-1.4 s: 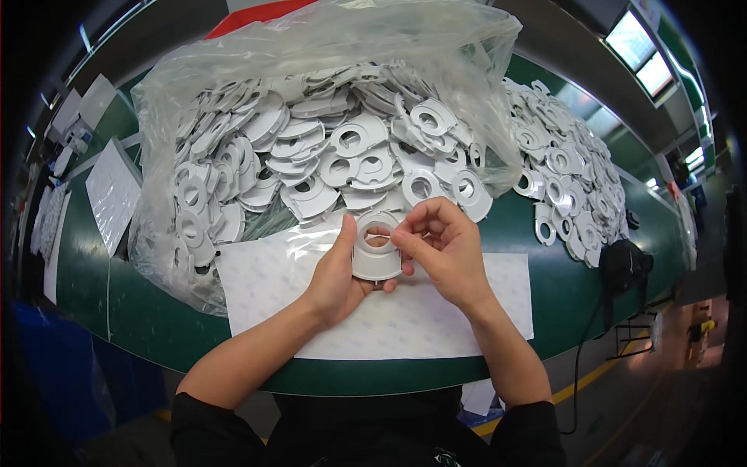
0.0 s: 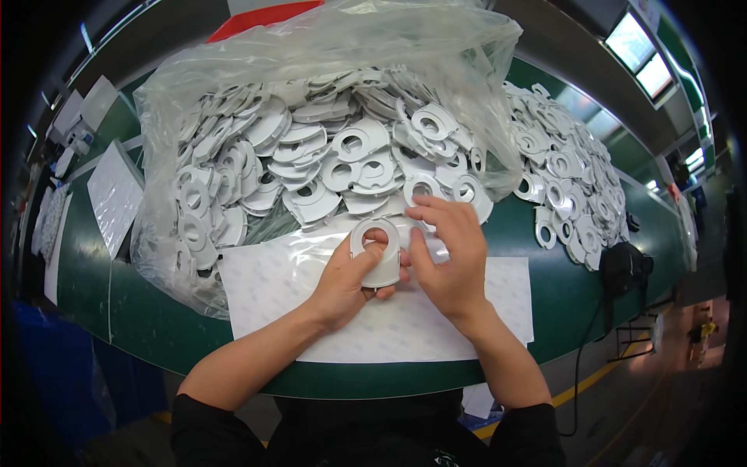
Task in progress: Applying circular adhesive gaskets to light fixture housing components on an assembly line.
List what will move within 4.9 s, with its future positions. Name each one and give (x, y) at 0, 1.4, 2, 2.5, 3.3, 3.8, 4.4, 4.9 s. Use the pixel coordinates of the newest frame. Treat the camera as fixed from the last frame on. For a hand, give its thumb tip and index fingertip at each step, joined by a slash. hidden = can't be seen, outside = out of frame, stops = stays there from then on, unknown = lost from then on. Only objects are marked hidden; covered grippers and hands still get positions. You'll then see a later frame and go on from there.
white plastic housing: (376, 255) (389, 267) (385, 269) hidden hidden hidden hidden hidden
clear adhesive ring gasket: (375, 238) (394, 252) (390, 254) hidden hidden hidden hidden hidden
white gasket backing sheet: (414, 309) (414, 309) (414, 309) (414, 309) (412, 288) (410, 288) (414, 293) (414, 293)
left hand: (379, 241)/(390, 240) (351, 215)/(407, 257) (351, 215)/(405, 261) (268, 168)/(264, 141) (213, 176)/(220, 135) (169, 174)/(168, 135) (364, 241)/(379, 219) (345, 214)/(398, 229)
right hand: (415, 234)/(408, 217) (393, 265)/(423, 249) (408, 242)/(418, 244) (551, 187)/(548, 173) (415, 303)/(402, 268) (395, 326)/(390, 302) (397, 331)/(394, 318) (419, 253)/(429, 231)

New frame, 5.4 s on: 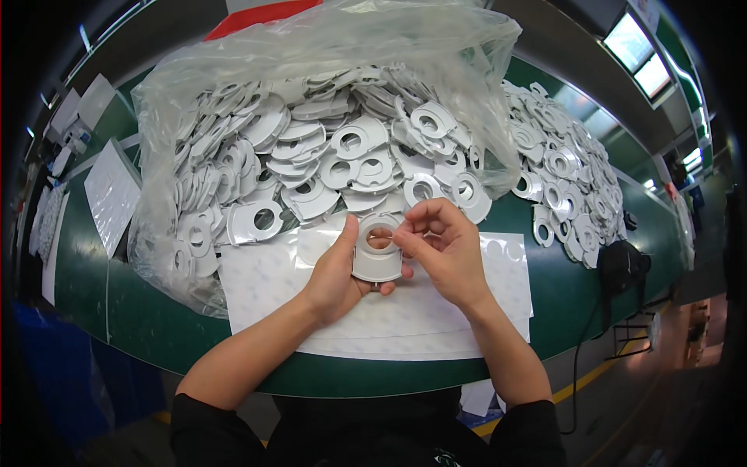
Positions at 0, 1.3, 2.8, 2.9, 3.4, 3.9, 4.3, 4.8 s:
white plastic housing: (378, 250) (377, 251) (388, 271) (386, 271) (443, 204) hidden hidden hidden
white plastic housing: (254, 221) (254, 221) (254, 221) (254, 221) (254, 221) (262, 220) (304, 194) (359, 231)
clear adhesive ring gasket: (381, 235) (377, 235) (394, 256) (393, 255) hidden hidden hidden hidden
left hand: (349, 213)/(401, 234) (382, 237)/(393, 236) (351, 207)/(407, 257) (349, 207)/(405, 256) (348, 214)/(375, 209) (262, 244)/(261, 198) (314, 221)/(307, 171) (326, 202)/(372, 213)
right hand: (401, 236)/(406, 219) (409, 245)/(407, 224) (396, 269)/(427, 255) (403, 268)/(426, 255) (486, 199)/(481, 201) (391, 259)/(397, 244) (399, 277)/(407, 252) (403, 284)/(410, 262)

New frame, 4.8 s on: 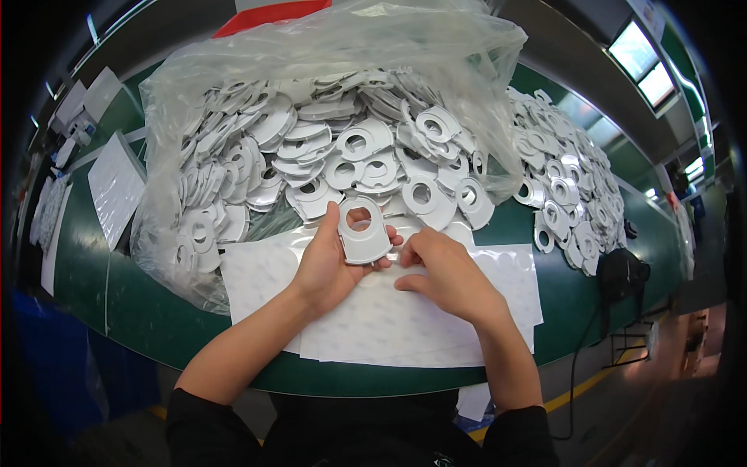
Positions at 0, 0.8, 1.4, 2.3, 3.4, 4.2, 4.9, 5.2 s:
white plastic housing: (363, 231) (365, 231) (374, 242) hidden (372, 244) (380, 251) (385, 262) (382, 262)
clear adhesive ring gasket: hidden hidden (387, 227) (374, 230) (371, 229) (382, 237) (391, 247) (388, 247)
left hand: (331, 202)/(376, 214) (332, 202)/(376, 213) (337, 204)/(387, 230) unknown
right hand: (404, 286)/(412, 264) (405, 290)/(412, 277) (408, 239)/(406, 239) (394, 236)/(393, 240) (391, 237)/(392, 236) (406, 231)/(399, 226) (384, 247)/(422, 247) (401, 253)/(419, 247)

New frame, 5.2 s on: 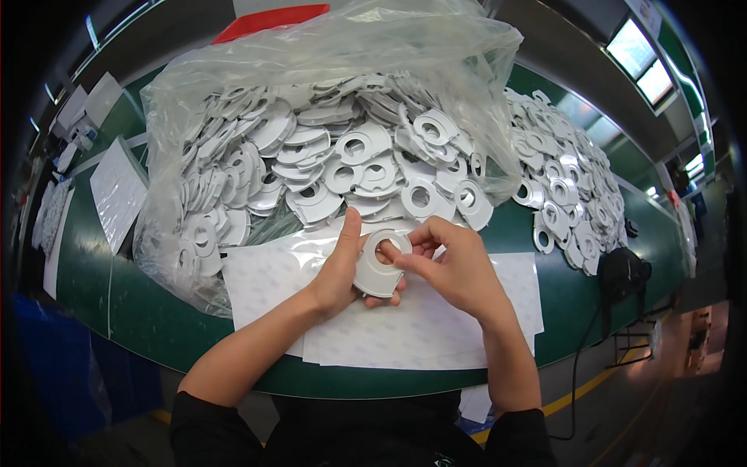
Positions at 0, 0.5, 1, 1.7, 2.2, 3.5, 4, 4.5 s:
white plastic housing: hidden hidden hidden (239, 154) (371, 239) (376, 251) stops
white gasket backing sheet: (425, 302) (425, 302) (425, 302) (418, 307) (423, 315) stops
left hand: (343, 205)/(396, 263) (358, 211)/(397, 241) (223, 157)/(218, 144) (253, 170)/(237, 148) (336, 205)/(392, 222) (345, 213)/(392, 243) stops
right hand: (399, 256)/(417, 249) (423, 220)/(425, 232) (463, 208)/(459, 194) (380, 350)/(370, 332) (379, 354)/(381, 341) (403, 248)/(424, 225) (402, 244)/(421, 229) (400, 246)/(421, 230)

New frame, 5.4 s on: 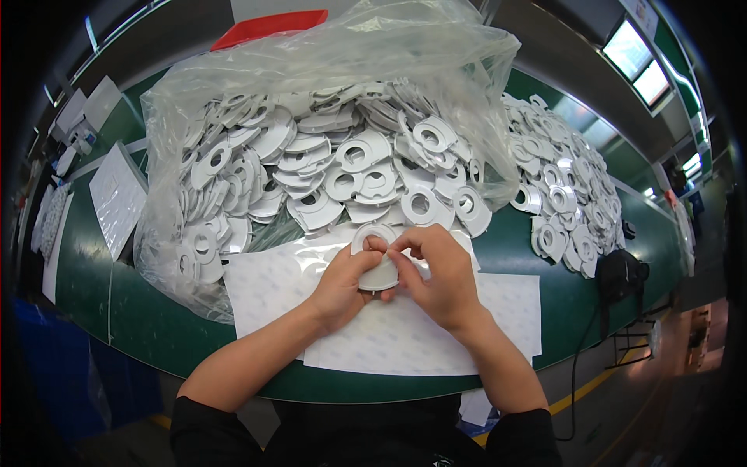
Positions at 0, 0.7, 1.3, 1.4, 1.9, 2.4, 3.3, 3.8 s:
white plastic housing: (376, 258) (381, 264) (387, 273) (387, 273) (386, 271) (386, 271) hidden hidden
white plastic housing: (211, 163) (211, 163) (211, 163) (211, 163) (211, 163) (211, 163) (207, 151) (359, 241)
clear adhesive ring gasket: (375, 243) (381, 250) (388, 260) (390, 260) (390, 257) (392, 257) hidden hidden
left hand: (380, 250)/(390, 252) (385, 256)/(398, 240) (352, 230)/(405, 236) (352, 230)/(405, 236) (348, 217)/(402, 231) (364, 219)/(413, 242) (223, 156)/(213, 154) (325, 212)/(358, 235)
right hand: (398, 256)/(405, 244) (405, 247)/(395, 237) (398, 241)/(413, 258) (391, 246)/(415, 261) (397, 268)/(419, 261) (411, 244)/(422, 255) (383, 331)/(380, 307) (388, 333)/(388, 317)

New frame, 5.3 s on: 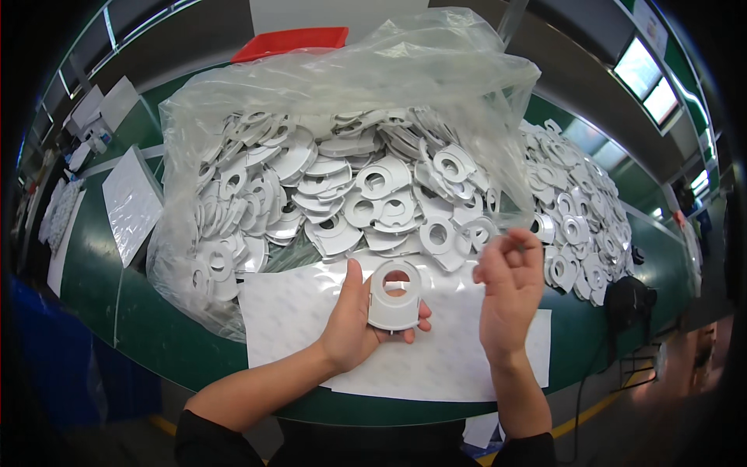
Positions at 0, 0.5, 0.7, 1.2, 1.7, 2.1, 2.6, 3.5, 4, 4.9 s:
white plastic housing: (394, 297) (393, 292) (392, 291) (391, 292) (392, 293) (390, 294) (394, 299) (405, 314) (402, 310) hidden
clear adhesive ring gasket: hidden (395, 276) (394, 277) (394, 278) (392, 278) (390, 278) (395, 284) (410, 301) (409, 296) hidden
left hand: (348, 257)/(412, 280) (361, 258)/(411, 284) (361, 258)/(411, 285) (360, 258)/(409, 285) (397, 278)/(409, 291) (395, 284)/(404, 290) (399, 292)/(412, 284) (395, 284)/(418, 271) (369, 255)/(412, 267) (258, 184)/(254, 150)
right hand: (493, 253)/(507, 230) (417, 283)/(427, 259) (415, 283)/(426, 261) (415, 283)/(425, 265) (413, 284)/(423, 269) (420, 288)/(422, 265) (427, 281)/(422, 263) (409, 289)/(436, 297) (418, 304)/(437, 296) (466, 272)/(475, 250)

